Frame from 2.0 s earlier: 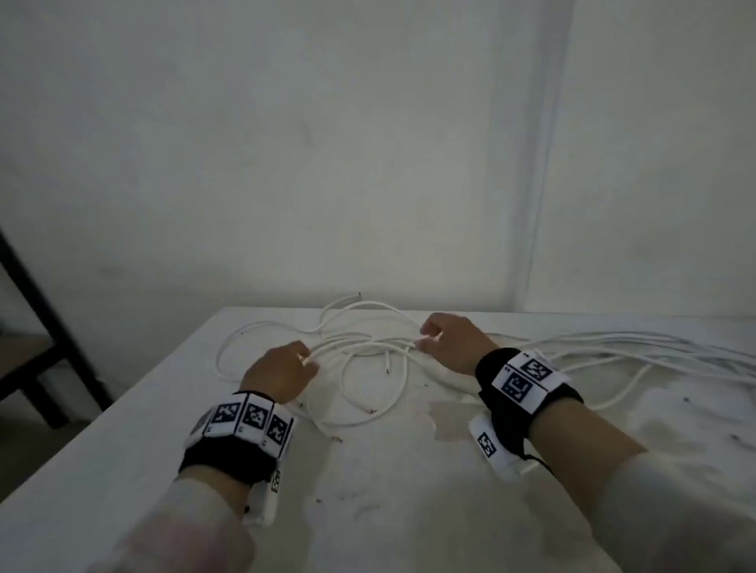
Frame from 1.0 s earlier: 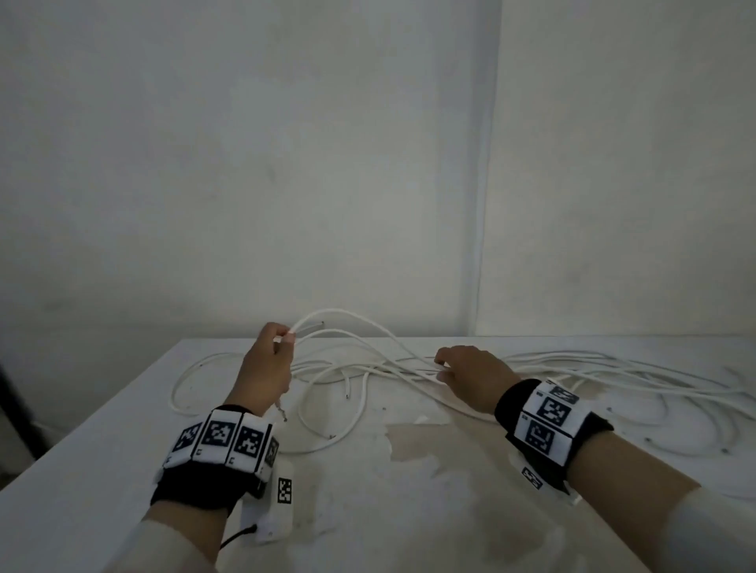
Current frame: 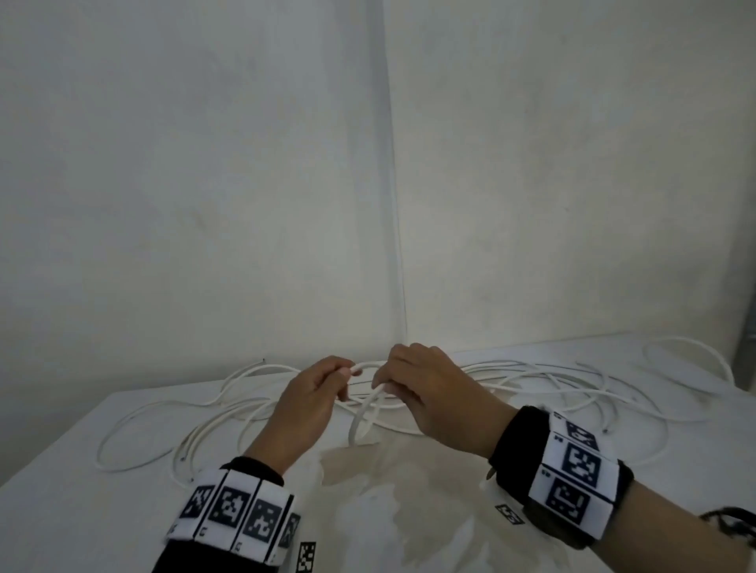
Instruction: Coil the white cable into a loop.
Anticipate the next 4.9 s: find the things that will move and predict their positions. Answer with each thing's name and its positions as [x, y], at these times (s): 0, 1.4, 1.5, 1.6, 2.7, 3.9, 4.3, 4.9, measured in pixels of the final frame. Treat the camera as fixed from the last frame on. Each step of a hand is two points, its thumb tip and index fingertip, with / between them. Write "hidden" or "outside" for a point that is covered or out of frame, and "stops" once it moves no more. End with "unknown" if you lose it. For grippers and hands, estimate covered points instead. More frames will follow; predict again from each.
white cable: [369, 408] [382, 410] [380, 410] [384, 414] [381, 415] [382, 415] [391, 414] [308, 383]
left hand: [348, 364]/[360, 375] [371, 372]/[373, 386] [371, 372]/[369, 393] [370, 373]/[370, 394] [370, 411]/[354, 405] [354, 392]/[353, 427] [354, 405]/[369, 427] [273, 360]/[288, 388]
right hand: [383, 376]/[378, 387] [383, 364]/[383, 382] [383, 364]/[383, 381] [385, 364]/[387, 383] [390, 363]/[395, 381] [391, 366]/[398, 380] [394, 363]/[401, 379] [451, 370]/[448, 366]

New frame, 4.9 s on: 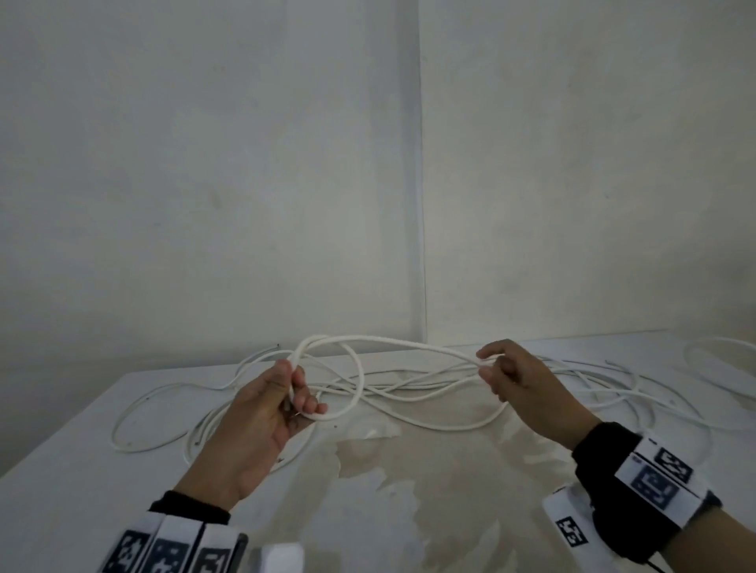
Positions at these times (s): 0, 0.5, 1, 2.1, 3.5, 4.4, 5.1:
white cable: [331, 376] [338, 388] [367, 404] [395, 420] [401, 425] [396, 413] [403, 429]
left hand: [295, 351]/[310, 381] [323, 369]/[340, 396] [363, 383]/[378, 416] [367, 385]/[376, 420] [372, 368]/[385, 410] [352, 380]/[361, 413] [372, 377]/[382, 415]
right hand: [481, 366]/[479, 363] [438, 413]/[421, 422] [363, 417]/[366, 419] [391, 365]/[407, 390] [405, 366]/[424, 398] [403, 353]/[410, 382] [402, 363]/[421, 395]

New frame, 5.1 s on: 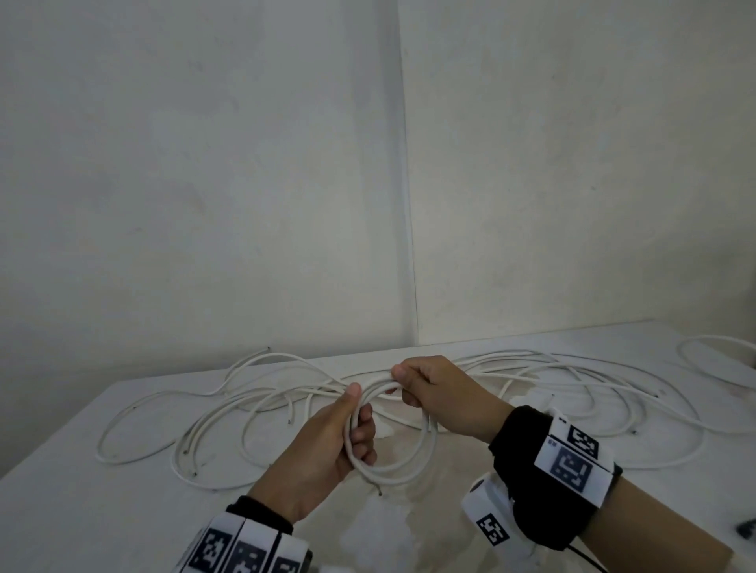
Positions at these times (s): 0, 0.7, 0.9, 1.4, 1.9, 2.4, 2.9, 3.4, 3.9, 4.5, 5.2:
white cable: [391, 431] [287, 379] [285, 377] [367, 391] [399, 451] [398, 441] [388, 432] [390, 428] [400, 426] [404, 434] [422, 443]
left hand: [358, 379]/[369, 418] [231, 349]/[248, 374] [236, 349]/[258, 371] [343, 365]/[355, 401] [385, 381]/[392, 425] [375, 380]/[378, 427] [356, 363]/[364, 410] [354, 367]/[365, 410] [355, 380]/[376, 423] [374, 366]/[379, 415] [411, 380]/[411, 421]
right hand: [389, 364]/[409, 397] [435, 372]/[433, 382] [413, 424]/[417, 435] [360, 452]/[363, 452] [387, 383]/[387, 387] [405, 370]/[406, 377] [393, 395]/[390, 412] [409, 412]/[401, 406] [400, 365]/[402, 404] [396, 360]/[395, 398] [399, 362]/[417, 402]

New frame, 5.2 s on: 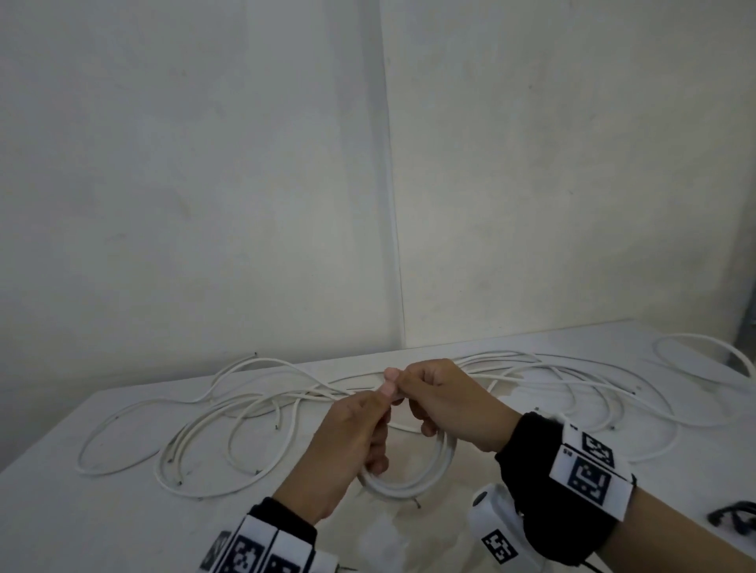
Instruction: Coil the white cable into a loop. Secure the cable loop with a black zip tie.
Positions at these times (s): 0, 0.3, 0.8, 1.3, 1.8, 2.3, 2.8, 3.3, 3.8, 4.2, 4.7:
white cable: [406, 443] [400, 427] [431, 433] [512, 456] [612, 507] [607, 498] [582, 484] [559, 476] [541, 474] [511, 473] [458, 461]
black zip tie: hidden hidden hidden hidden hidden hidden hidden [680, 473] [680, 467] [631, 482] [534, 452]
left hand: [395, 381]/[395, 421] [377, 372]/[373, 409] [404, 378]/[410, 412] [486, 389]/[484, 428] [578, 434]/[573, 476] [580, 433]/[576, 470] [559, 423]/[555, 460] [536, 416]/[535, 452] [520, 413]/[521, 451] [492, 414]/[493, 451] [441, 408]/[440, 444]
right hand: [383, 364]/[401, 402] [411, 347]/[395, 395] [428, 353]/[428, 400] [507, 370]/[508, 421] [659, 426]/[645, 469] outside outside [726, 470]/[743, 476] [679, 435]/[677, 436] [607, 439]/[612, 456] [515, 410]/[510, 408]

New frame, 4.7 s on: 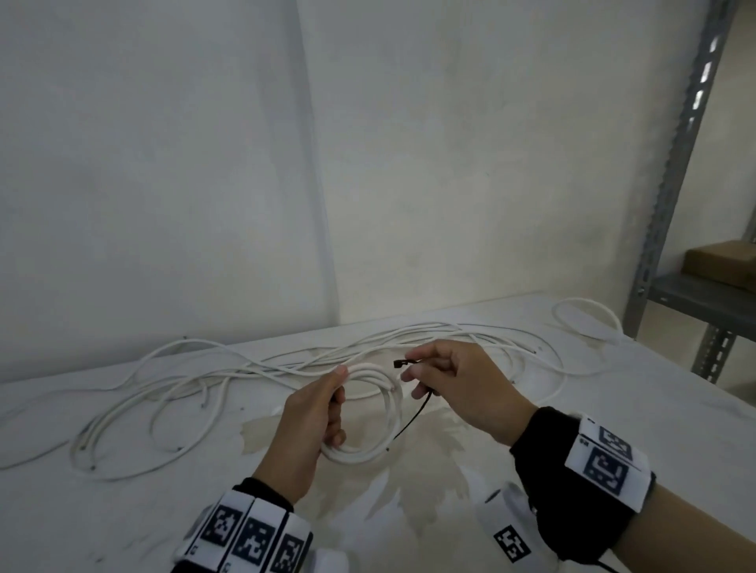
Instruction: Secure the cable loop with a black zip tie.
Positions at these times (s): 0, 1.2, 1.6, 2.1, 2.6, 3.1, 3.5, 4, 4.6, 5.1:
white cable: [359, 413] [355, 417] [357, 414] [353, 413] [359, 418] [359, 422] [352, 426] [353, 445] [381, 454] [378, 448]
black zip tie: [425, 399] [360, 397] [343, 393] [343, 393] [346, 382] [344, 388] [342, 383] [350, 415] [381, 378] [375, 364]
left hand: [347, 368]/[343, 399] [340, 380]/[348, 390] [329, 373]/[345, 372] [323, 371]/[337, 368] [328, 368]/[347, 376] [329, 373]/[346, 380] [334, 376]/[351, 379] [338, 384]/[352, 411] [372, 397]/[383, 405] [380, 387]/[389, 403]
right hand: [412, 365]/[405, 362] [363, 397]/[392, 390] [360, 406]/[354, 391] [338, 397]/[346, 417] [351, 381]/[359, 413] [347, 379]/[357, 410] [340, 372]/[346, 402] [333, 369]/[330, 383] [387, 312]/[382, 332] [362, 367]/[372, 390]

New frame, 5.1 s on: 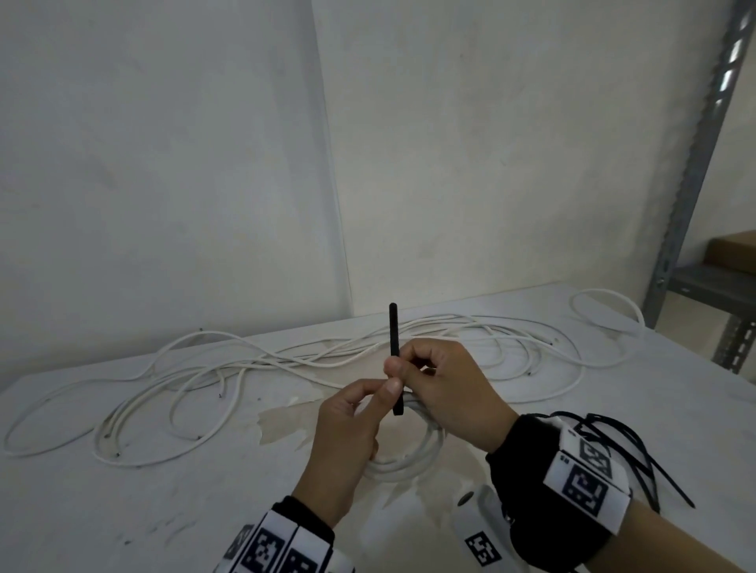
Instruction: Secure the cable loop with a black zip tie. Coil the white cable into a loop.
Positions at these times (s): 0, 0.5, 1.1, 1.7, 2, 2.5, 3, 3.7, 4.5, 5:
white cable: [399, 437] [399, 442] [366, 420] [330, 414] [268, 425] [143, 470] [6, 526] outside outside outside
black zip tie: [395, 354] [397, 345] [363, 356] [337, 355] [281, 359] [182, 401] [61, 456] outside outside outside
left hand: [400, 377]/[409, 393] [396, 380]/[408, 393] [335, 372]/[354, 388] [288, 394]/[312, 386] [223, 400]/[251, 391] [101, 439]/[125, 453] outside outside [65, 424]/[69, 413] [109, 435]/[94, 424]
right hand: [381, 357]/[392, 380] [384, 336]/[395, 363] [375, 354]/[386, 388] [340, 356]/[339, 384] [279, 362]/[278, 391] [166, 413]/[146, 437] [36, 489]/[59, 453] [59, 478]/[84, 459] [248, 365]/[262, 355] [278, 373]/[281, 358]

